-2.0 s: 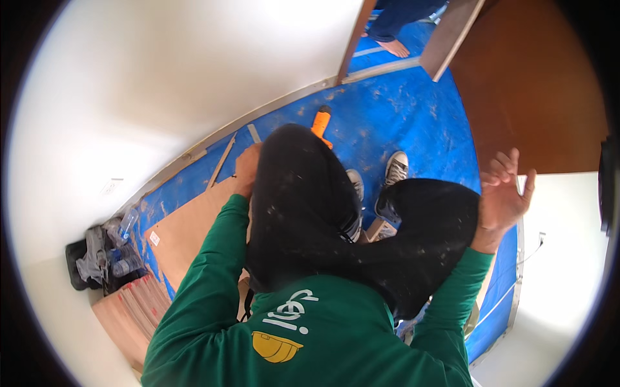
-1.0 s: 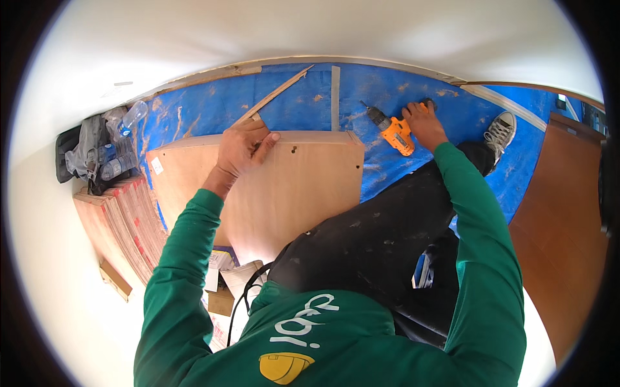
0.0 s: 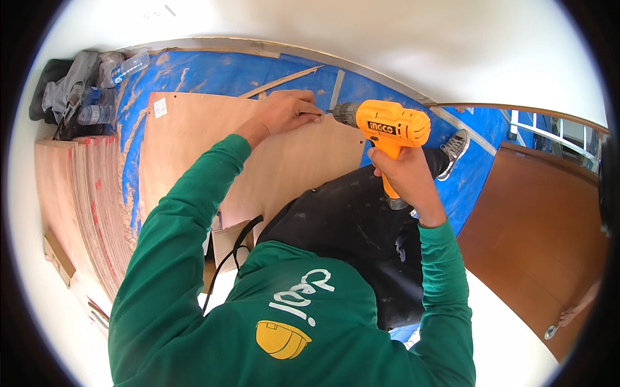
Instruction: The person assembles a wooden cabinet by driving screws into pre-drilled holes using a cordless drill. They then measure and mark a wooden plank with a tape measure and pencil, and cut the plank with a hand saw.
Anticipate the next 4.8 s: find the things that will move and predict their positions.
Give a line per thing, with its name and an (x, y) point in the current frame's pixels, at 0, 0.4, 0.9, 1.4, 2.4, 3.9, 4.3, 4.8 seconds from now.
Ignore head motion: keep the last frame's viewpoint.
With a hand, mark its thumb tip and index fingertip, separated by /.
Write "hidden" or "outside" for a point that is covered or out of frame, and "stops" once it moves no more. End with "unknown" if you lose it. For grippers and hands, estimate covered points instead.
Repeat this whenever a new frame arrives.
orange cordless drill: (389, 129) (378, 129) (330, 111) (394, 125) (363, 116) (355, 114) (356, 116) (422, 131)
left hand: (317, 120)/(318, 114) (319, 123)/(319, 116) (304, 116)/(303, 108) (317, 119)/(318, 112) stops
right hand: (371, 154)/(372, 137) (367, 154)/(366, 137) (333, 144)/(334, 136) (378, 148)/(382, 140) (361, 141)/(366, 136) (358, 137)/(357, 130) (358, 140)/(357, 130) (404, 153)/(408, 145)

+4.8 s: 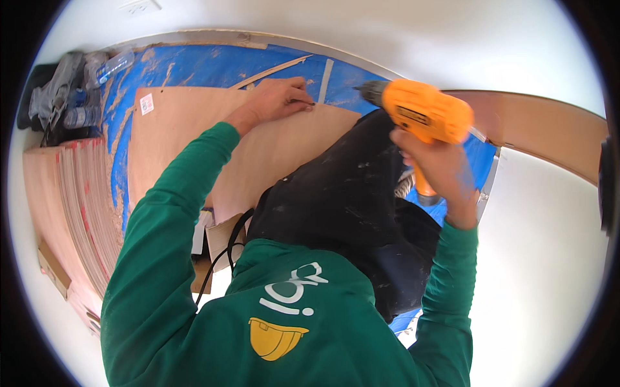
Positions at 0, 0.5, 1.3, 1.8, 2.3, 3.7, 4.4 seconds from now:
orange cordless drill: (422, 114) (423, 152) (393, 120) stops
left hand: (307, 110)/(309, 104) (305, 84)/(301, 94) (332, 118)/(309, 125) (332, 121)/(313, 128) (333, 122)/(313, 131) (325, 131)/(327, 112) (324, 119)/(326, 115)
right hand: (400, 138)/(403, 131) (406, 177)/(411, 175) (376, 160)/(383, 151) (350, 145)/(340, 138) (335, 132)/(332, 145) (294, 111)/(300, 123) (299, 112)/(305, 123)

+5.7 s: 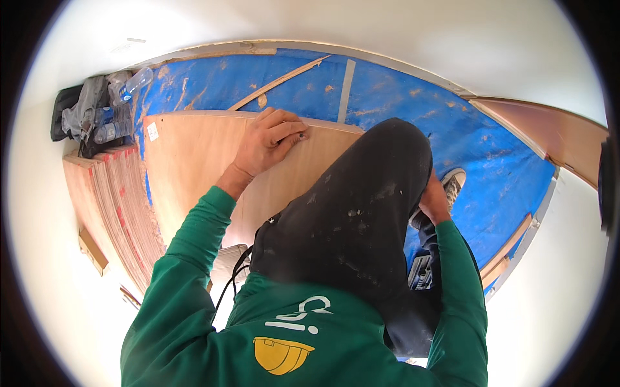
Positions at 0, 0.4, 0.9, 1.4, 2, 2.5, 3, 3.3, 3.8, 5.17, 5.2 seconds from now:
orange cordless drill: hidden (465, 143) (399, 115) (396, 100) (418, 112) (381, 104) (382, 105) (383, 103) (388, 106) (424, 144) (424, 144)
left hand: (295, 136)/(302, 129) (298, 134)/(302, 130) (295, 136)/(296, 130) (292, 134)/(289, 130) (282, 133)/(274, 126) (339, 151)/(310, 123) (355, 142)/(338, 131) (354, 140)/(338, 132) (359, 137)/(347, 128) (360, 148)/(368, 145) (363, 148)/(369, 144)
right hand: (413, 185)/(423, 165) (457, 164)/(452, 143) (410, 136)/(397, 128) (414, 129)/(399, 123) (414, 137)/(403, 126) (396, 134)/(392, 132) (402, 136)/(398, 134) (405, 136)/(400, 134) (408, 140)/(402, 136) (431, 172)/(420, 161) (431, 172)/(419, 161)

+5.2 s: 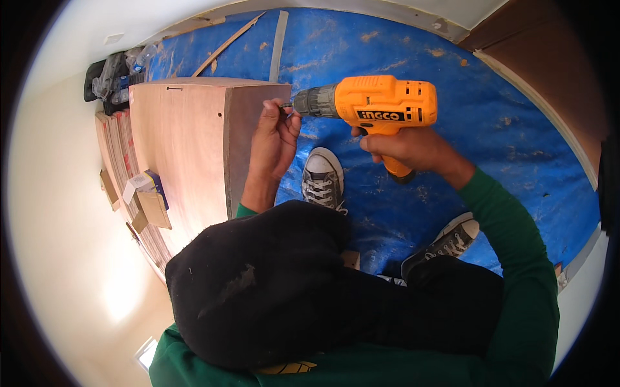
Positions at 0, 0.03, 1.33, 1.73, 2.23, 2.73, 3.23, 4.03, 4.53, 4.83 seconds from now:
orange cordless drill: (382, 106) (382, 106) (391, 102) (384, 122) (346, 152) (343, 143) (346, 137) (343, 133) (345, 131) (354, 149)
black screw: (282, 105) (281, 104) (294, 117) (295, 124) (268, 105) (259, 101) (259, 100) (256, 96) (260, 98) (267, 112)
left hand: (266, 103)/(283, 101) (270, 103)/(287, 100) (290, 120)/(304, 117) (287, 117)/(291, 109) (246, 102)/(259, 93) (246, 101)/(255, 85) (249, 101)/(255, 88) (242, 97)/(254, 84) (244, 97)/(252, 92) (243, 97)/(254, 90)
right hand: (362, 144)/(350, 125) (362, 144)/(350, 126) (380, 139)/(368, 127) (379, 157)/(371, 135) (345, 170)/(340, 133) (337, 157)/(333, 127) (338, 157)/(338, 131) (337, 158)/(337, 130) (337, 155)/(336, 130) (335, 165)/(328, 135)

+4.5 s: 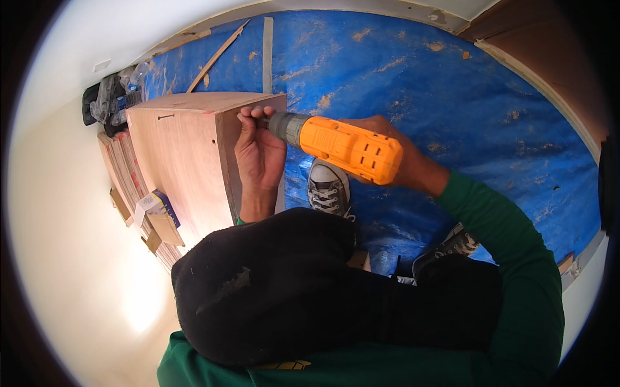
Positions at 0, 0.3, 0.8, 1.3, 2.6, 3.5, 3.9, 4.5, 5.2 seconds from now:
orange cordless drill: (344, 147) (355, 164) (363, 142) (362, 139) (355, 147) (352, 144) (345, 149) (340, 147) (350, 155)
black screw: (254, 118) (264, 132) (263, 121) (261, 117) (258, 117) (259, 118) (256, 117) (243, 115) (243, 115)
left hand: (237, 118)/(245, 113) (237, 119)/(247, 111) (237, 116)/(247, 103) (236, 116)/(245, 102) (242, 117)/(249, 104) (241, 116)/(251, 108) (238, 115)/(250, 106) (249, 128)/(223, 104) (212, 105)/(217, 113)
right hand: (338, 172)/(334, 147) (337, 182)/(327, 152) (358, 166)/(345, 124) (354, 162)/(341, 128) (342, 166)/(333, 140) (341, 165)/(329, 137) (335, 166)/(328, 141) (336, 156)/(337, 139) (338, 151)/(335, 134)

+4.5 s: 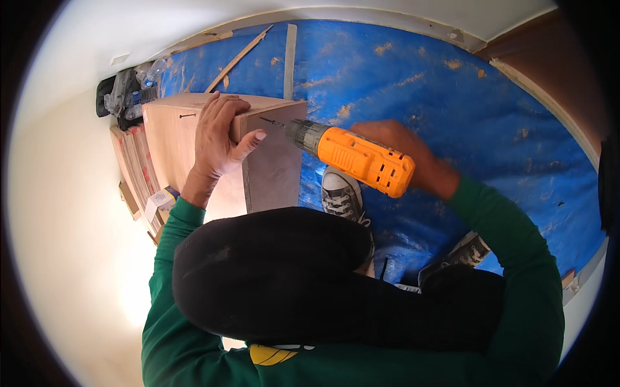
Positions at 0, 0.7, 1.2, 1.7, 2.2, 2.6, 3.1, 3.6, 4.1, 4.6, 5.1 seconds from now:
orange cordless drill: (358, 158) (367, 165) (373, 166) (367, 158) (360, 153) (352, 149) (417, 139) (415, 139) (410, 136) (377, 100) (322, 56)
left hand: (272, 133)/(246, 107) (236, 108)/(239, 116) (230, 108)/(240, 111) (229, 110)/(239, 112) (229, 109)/(239, 111) (236, 109)/(241, 115) (161, 234)/(159, 228) (165, 209)/(164, 208) (162, 218)/(161, 212) (164, 225)/(167, 219) (148, 228)/(153, 216)
right hand: (354, 166)/(356, 149) (356, 161)/(354, 145) (358, 156)/(358, 142) (353, 147)/(349, 133) (347, 145)/(338, 127) (354, 128)/(344, 116) (412, 123)/(399, 108) (397, 153)/(390, 124) (400, 162)/(407, 123) (358, 128)/(357, 122) (323, 92)/(324, 89)

